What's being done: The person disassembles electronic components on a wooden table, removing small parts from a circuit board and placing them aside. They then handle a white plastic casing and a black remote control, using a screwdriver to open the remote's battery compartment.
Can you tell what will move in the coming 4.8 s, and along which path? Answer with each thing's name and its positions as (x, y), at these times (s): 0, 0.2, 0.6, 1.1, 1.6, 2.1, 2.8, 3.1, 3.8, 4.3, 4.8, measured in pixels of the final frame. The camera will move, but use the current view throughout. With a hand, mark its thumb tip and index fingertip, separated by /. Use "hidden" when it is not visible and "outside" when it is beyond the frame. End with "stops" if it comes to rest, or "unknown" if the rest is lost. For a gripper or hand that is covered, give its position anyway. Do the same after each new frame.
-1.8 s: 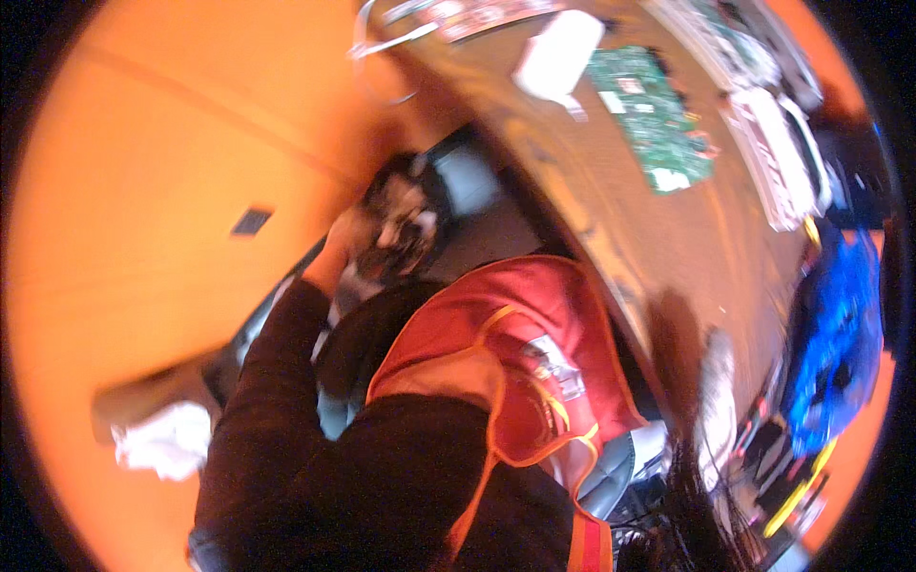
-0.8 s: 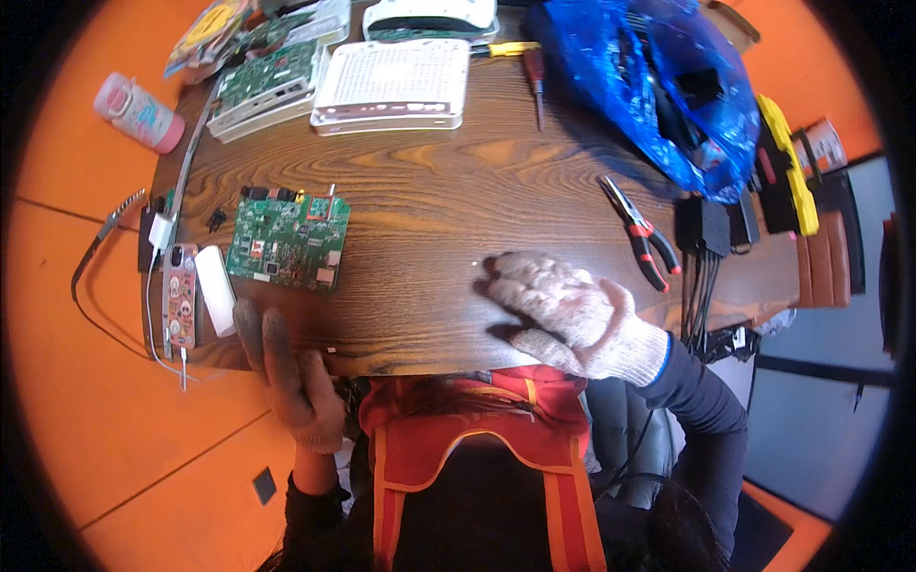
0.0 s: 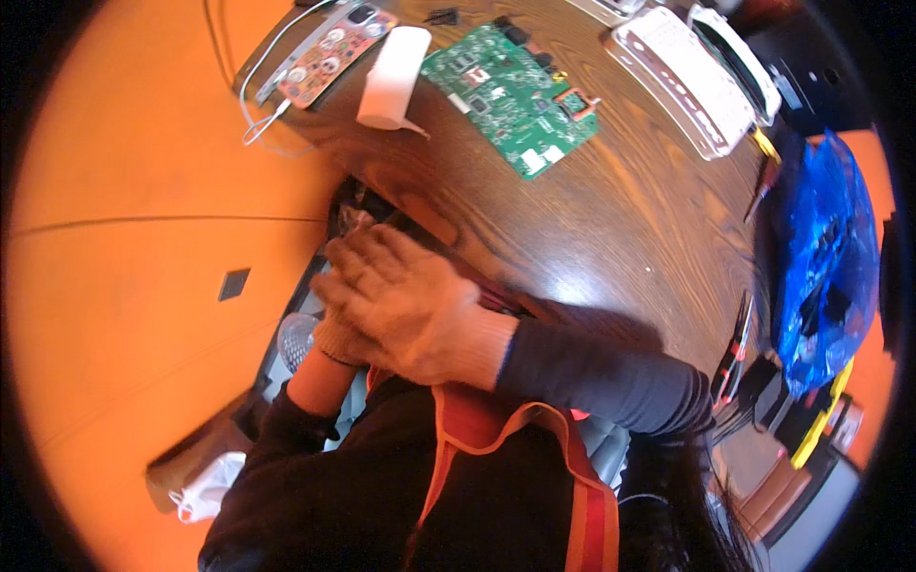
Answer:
green circuit board: (512, 97) (512, 97) (512, 97) (504, 108) (550, 130) (563, 137) (563, 137) (563, 137) (555, 130) (625, 180) (550, 127)
left hand: (396, 261)/(378, 221) (327, 246)/(293, 222) (336, 183)/(277, 135) (400, 115)/(355, 66) (445, 2)/outside (308, 250)/(293, 231) (463, 92)/(477, 47) (495, 66)/(499, 33) (470, 5)/outside (436, 240)/(423, 169) (510, 225)/(528, 143)
right hand: (358, 344)/(327, 274) (373, 378)/(337, 298) (548, 325)/(555, 258) (558, 129)/(591, 90) (615, 193)/(636, 140) (682, 236)/(698, 177) (635, 297)/(658, 251) (619, 301)/(644, 261) (554, 277)/(576, 201) (594, 310)/(625, 246) (610, 232)/(645, 161)

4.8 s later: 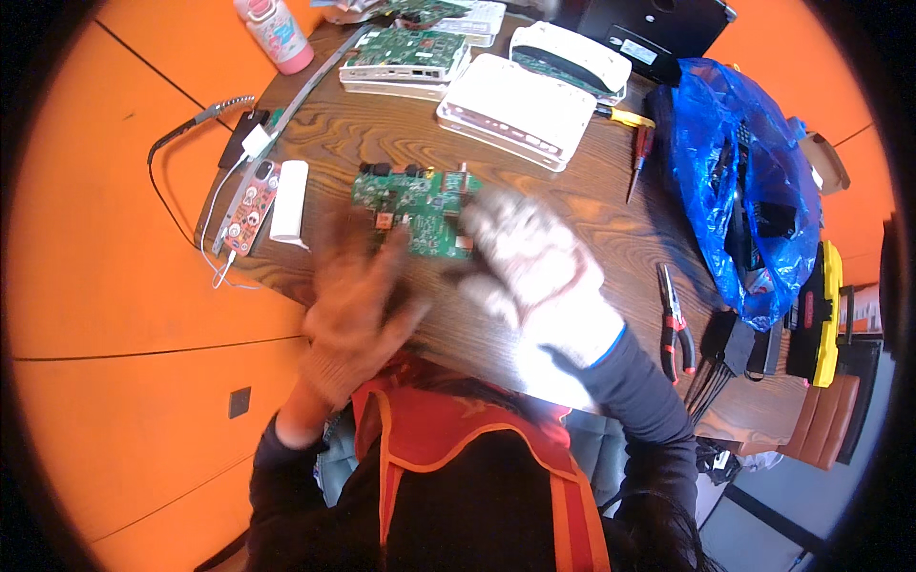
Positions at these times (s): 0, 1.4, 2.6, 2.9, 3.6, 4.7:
green circuit board: (417, 212) (346, 169) stops
white vented casing cover: (518, 106) (532, 157) (560, 176) (560, 187) (701, 189) (673, 189)
white plastic casing tray: (501, 143) (517, 197) (530, 218) (519, 218) (531, 188) (531, 188)
left hand: (405, 301)/(389, 237) (419, 116)/(417, 87) (462, 160)/(476, 137) (459, 162)/(467, 137) (439, 150)/(442, 115) (440, 147)/(446, 108)
right hand: (477, 278)/(484, 208) (580, 223)/(597, 188) (618, 233)/(609, 247) (615, 246)/(611, 251) (685, 318)/(714, 293) (673, 301)/(695, 289)

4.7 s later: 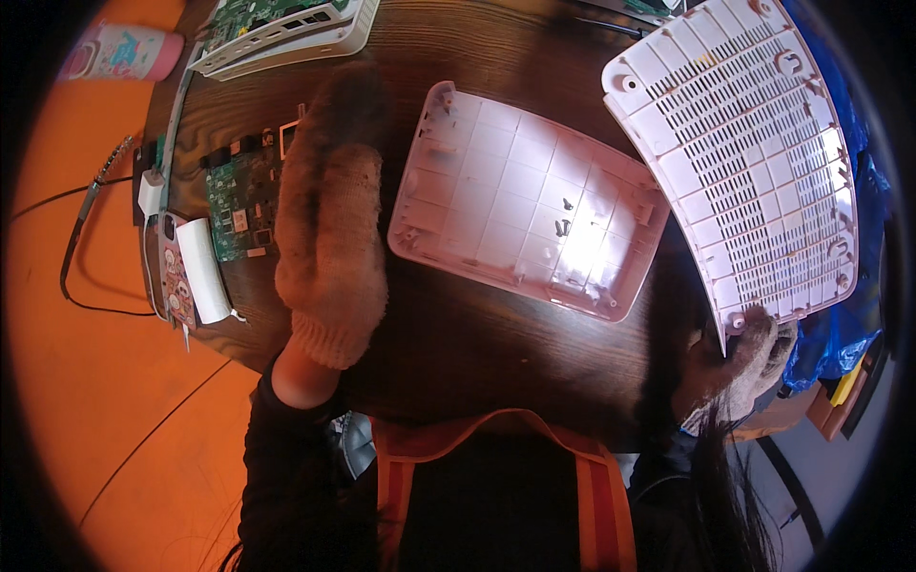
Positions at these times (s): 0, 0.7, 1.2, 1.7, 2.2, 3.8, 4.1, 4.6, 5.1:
white vented casing cover: (744, 172) (666, 171) (555, 211) (545, 207) (547, 204) (551, 210) (573, 213) (587, 214) (574, 212)
left hand: (352, 159)/(348, 79) (358, 180)/(351, 94) (382, 171)/(373, 103) (416, 163)/(409, 171) (425, 174)/(396, 170) (425, 179)/(416, 150) (444, 175)/(432, 143) (433, 168)/(428, 147) (450, 180)/(443, 155)
right hand: (715, 316)/(744, 309) (717, 305)/(728, 289) (661, 288)/(651, 280) (648, 288)/(641, 286) (633, 287)/(644, 274) (608, 333)/(624, 291) (620, 343)/(632, 303) (627, 344)/(639, 307) (625, 340)/(622, 309)

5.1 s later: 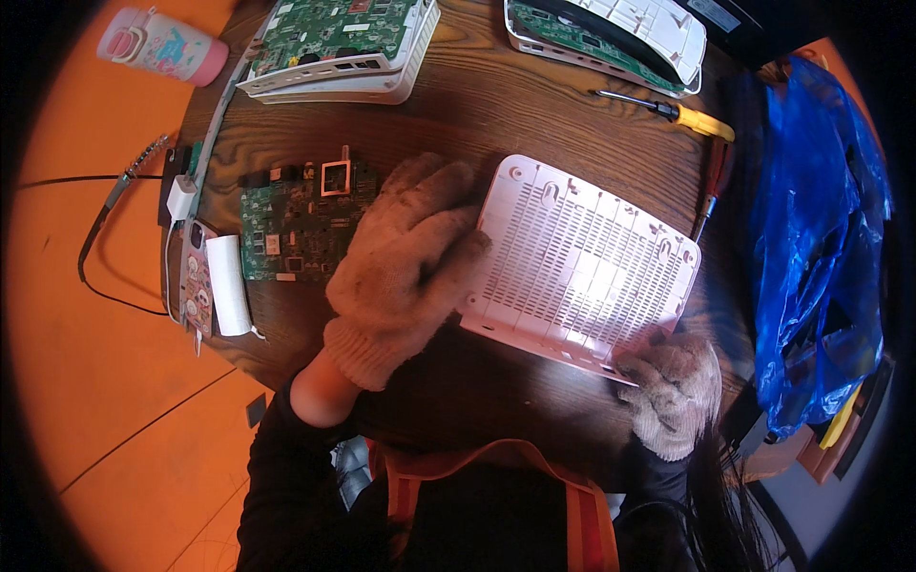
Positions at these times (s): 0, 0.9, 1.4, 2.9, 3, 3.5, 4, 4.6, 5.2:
green circuit board: (301, 223) (301, 223) (337, 228) (709, 391) (758, 323) (796, 314) (791, 315) (753, 267) (795, 281)
white vented casing cover: (582, 269) (591, 249) (593, 249) (593, 249) (593, 249) (568, 240) (405, 161) (369, 153) (369, 153)
white plastic casing tray: (460, 185) (460, 185) (460, 185) hidden hidden (562, 311) (444, 227) (372, 223) (372, 223)
left hand: (477, 235)/(472, 211) (490, 234)/(473, 212) (347, 198)/(325, 164) (681, 323)/(709, 227) (658, 332)/(670, 215) (556, 307)/(568, 278) (400, 219)/(404, 205) (658, 398)/(699, 352) (340, 438)/(326, 422)
right hand: (620, 388)/(619, 360) (641, 377)/(658, 334) (671, 354)/(701, 305) (721, 407)/(745, 368) (742, 408)/(777, 395) (744, 391)/(786, 410) (744, 402)/(789, 400) (755, 378)/(760, 350) (781, 365)/(754, 332)

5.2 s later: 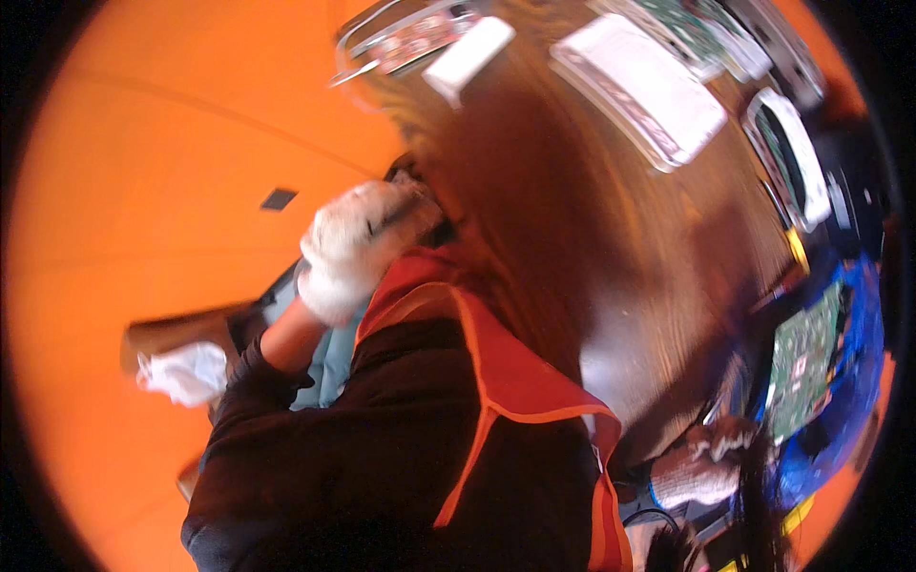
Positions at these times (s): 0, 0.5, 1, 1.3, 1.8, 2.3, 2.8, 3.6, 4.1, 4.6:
green circuit board: (804, 360) (801, 345) (759, 329) (715, 293) (710, 280) (705, 275) (706, 270) (693, 270) stops
left hand: (425, 231)/(426, 209) (360, 201)/(362, 191) (354, 175)/(353, 146) (625, 195)/(642, 150) (672, 219)/(688, 217) (656, 210)/(681, 202) (697, 190)/(699, 204) (630, 216)/(670, 191) (611, 215)/(653, 196) (606, 215)/(668, 197)
right hand: (762, 433)/(752, 401) (760, 398)/(755, 374) (746, 417)/(749, 393) (719, 380)/(726, 360) (720, 360)/(713, 342) (702, 356)/(712, 337) (693, 355)/(707, 340) (684, 343)/(699, 332) stops

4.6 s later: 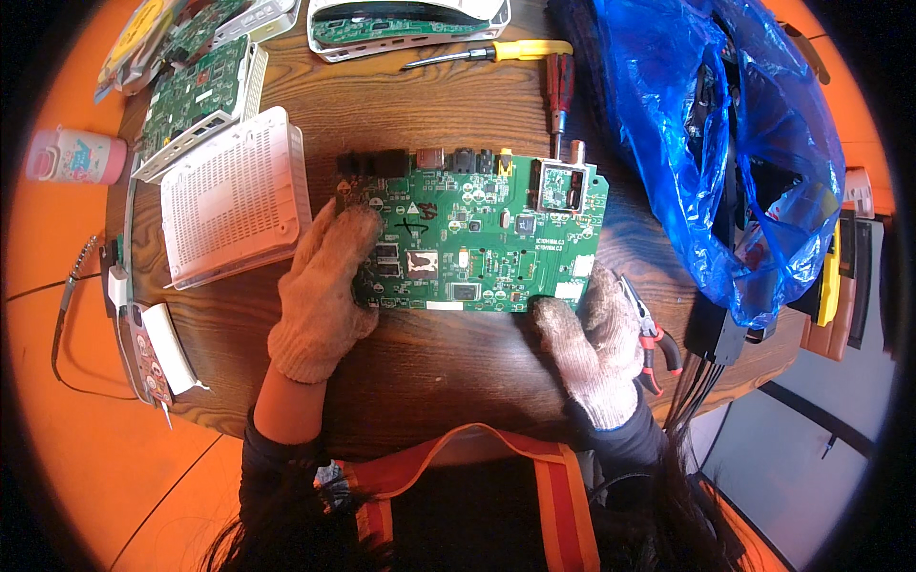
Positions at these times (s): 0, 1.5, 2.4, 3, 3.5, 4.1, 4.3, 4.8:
green circuit board: (469, 232) (479, 236) (487, 316) (510, 224) (496, 226) (249, 227) (305, 207) (251, 267)
white vented casing cover: (232, 197) (232, 197) (232, 197) (232, 197) (236, 196) (141, 213) (203, 212) (222, 208)
white plastic casing tray: (255, 257) (255, 257) (255, 257) (255, 257) (283, 247) (192, 233) (268, 258) (239, 264)
left hand: (367, 284)/(376, 213) (394, 247)/(392, 208) (415, 293)/(423, 252) (331, 258)/(299, 230) (253, 251)/(244, 220) (184, 264)/(179, 237) (234, 256)/(232, 236) (179, 260)/(168, 227)
right hand: (540, 307)/(548, 263) (558, 301)/(563, 257) (603, 280)/(603, 240) (602, 285)/(599, 239) (588, 281)/(578, 243) (315, 232)/(308, 215) (322, 283)/(334, 190) (309, 270)/(291, 189)

